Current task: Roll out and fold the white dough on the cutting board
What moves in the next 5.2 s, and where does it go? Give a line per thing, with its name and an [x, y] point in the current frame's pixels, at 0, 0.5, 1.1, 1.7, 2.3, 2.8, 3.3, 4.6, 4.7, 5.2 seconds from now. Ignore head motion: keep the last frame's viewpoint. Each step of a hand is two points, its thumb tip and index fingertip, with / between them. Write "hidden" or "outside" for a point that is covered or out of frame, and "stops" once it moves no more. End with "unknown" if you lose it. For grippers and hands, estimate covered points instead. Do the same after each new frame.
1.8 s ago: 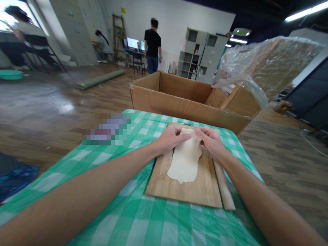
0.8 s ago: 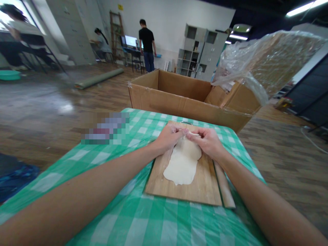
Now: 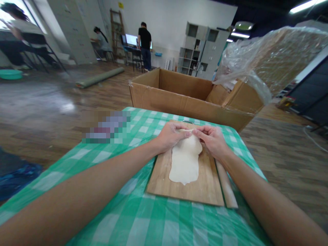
flat white dough sheet: [186, 158] [190, 151] [188, 162] [186, 155] [190, 146] [191, 146] [193, 156] [188, 162] [188, 162] [186, 164]
left hand: [195, 134]/[192, 133] [193, 131]/[192, 135] [196, 136]/[194, 142] [197, 138]/[194, 145] [195, 130]/[194, 135] [189, 126]/[189, 128] [189, 134]/[186, 133] [174, 148]/[175, 151] [174, 149]/[176, 151] [167, 151]/[176, 156]
right hand: [194, 132]/[195, 133] [196, 126]/[198, 133] [191, 133]/[191, 139] [194, 130]/[199, 141] [199, 129]/[202, 135] [195, 128]/[193, 129] [188, 139]/[187, 135] [189, 152]/[187, 155] [188, 153]/[184, 153] [185, 155]/[180, 156]

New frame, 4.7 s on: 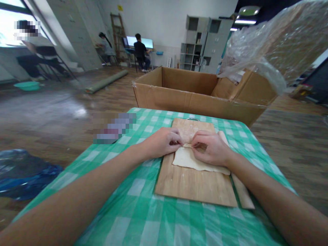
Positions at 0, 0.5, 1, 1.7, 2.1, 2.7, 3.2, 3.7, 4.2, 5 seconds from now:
flat white dough sheet: [196, 160] [194, 161] [195, 159] [191, 160] [190, 160] [199, 157] [198, 160] [194, 158] [191, 158] [187, 159]
left hand: [181, 147]/[183, 149] [174, 149]/[183, 154] [178, 142]/[181, 143] [178, 147]/[178, 148] [176, 149]/[175, 153] [183, 146]/[181, 145] [183, 146]/[183, 146] [184, 141]/[183, 145] [184, 141]/[183, 144] [185, 144]/[182, 150]
right hand: [195, 150]/[192, 150] [192, 152]/[188, 154] [187, 147]/[181, 146] [188, 151]/[179, 151] [189, 152]/[178, 148] [194, 137]/[187, 135] [191, 147]/[187, 147] [188, 143]/[188, 145] [188, 142]/[188, 147] [188, 146]/[193, 151]

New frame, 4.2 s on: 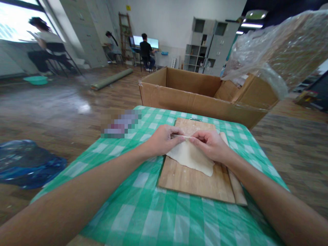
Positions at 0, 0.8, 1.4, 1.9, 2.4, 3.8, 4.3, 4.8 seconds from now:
flat white dough sheet: [192, 156] [188, 157] [187, 156] [186, 157] [185, 158] [187, 159] [189, 159] [193, 158]
left hand: [186, 139]/[185, 142] [187, 142]/[184, 147] [186, 140]/[188, 143] [182, 142]/[184, 145] [180, 145]/[183, 148] [182, 152]/[180, 154] unknown
right hand: [190, 140]/[190, 145] [190, 144]/[194, 149] [190, 144]/[189, 144] [190, 144]/[188, 145] [193, 145]/[188, 149] [197, 147]/[193, 153] [200, 157]/[197, 157] [210, 150]/[203, 145]

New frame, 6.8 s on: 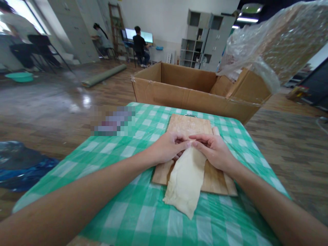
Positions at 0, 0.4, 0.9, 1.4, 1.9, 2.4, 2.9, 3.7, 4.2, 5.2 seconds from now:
flat white dough sheet: [187, 178] [186, 165] [187, 169] stops
left hand: [193, 144]/[192, 148] [190, 138]/[190, 140] [189, 142]/[189, 145] [186, 146]/[193, 145] [187, 149]/[191, 148] [192, 143]/[194, 143] [191, 140]/[191, 145] [189, 140]/[192, 142] [189, 140]/[192, 142] [193, 139]/[194, 142]
right hand: [192, 143]/[188, 140] [196, 140]/[193, 140] [199, 141]/[193, 142] [200, 150]/[188, 143] [203, 146]/[197, 138] [200, 147]/[198, 143] [200, 143]/[197, 142] [195, 156]/[187, 143] [195, 158]/[190, 142] [194, 143]/[193, 148]

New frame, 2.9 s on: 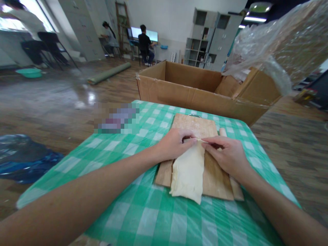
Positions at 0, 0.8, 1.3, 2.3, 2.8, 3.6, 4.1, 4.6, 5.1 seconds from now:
flat white dough sheet: [190, 169] [189, 172] [189, 172] [190, 171] [193, 172] [198, 164] [200, 166] [199, 163] [202, 158]
left hand: [195, 141]/[195, 146] [193, 141]/[196, 143] [193, 141]/[196, 143] [198, 140]/[199, 142] [199, 142]/[200, 144] [201, 138]/[194, 147] [204, 146]/[197, 154] [206, 148]/[199, 157] [202, 144]/[192, 155]
right hand: [205, 144]/[201, 143] [199, 158]/[192, 143] [200, 159]/[195, 143] [199, 144]/[197, 149] [198, 143]/[196, 148] [205, 137]/[203, 143] [204, 140]/[203, 146] [210, 137]/[209, 145] [208, 140]/[210, 145]

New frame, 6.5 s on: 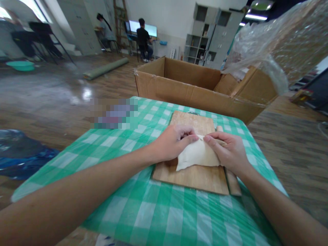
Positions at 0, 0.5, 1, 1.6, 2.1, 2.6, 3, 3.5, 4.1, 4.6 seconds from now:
flat white dough sheet: [199, 152] [199, 147] [199, 145] [200, 141] [199, 150] [200, 152] [194, 149] [189, 139] [190, 131] [197, 150]
left hand: [199, 138]/[193, 146] [191, 135]/[185, 143] [192, 133]/[189, 139] [191, 134]/[190, 136] [193, 130]/[192, 137] [193, 128]/[192, 134] [189, 124]/[187, 131] [183, 117]/[182, 124] [178, 118]/[178, 119] [192, 140]/[199, 144]
right hand: [205, 138]/[205, 141] [207, 135]/[206, 138] [207, 134]/[207, 137] [207, 135]/[205, 137] [202, 137]/[197, 139] [203, 135]/[202, 146] [199, 142]/[194, 144] [193, 162]/[192, 142] [205, 136]/[202, 137] [210, 132]/[207, 132]

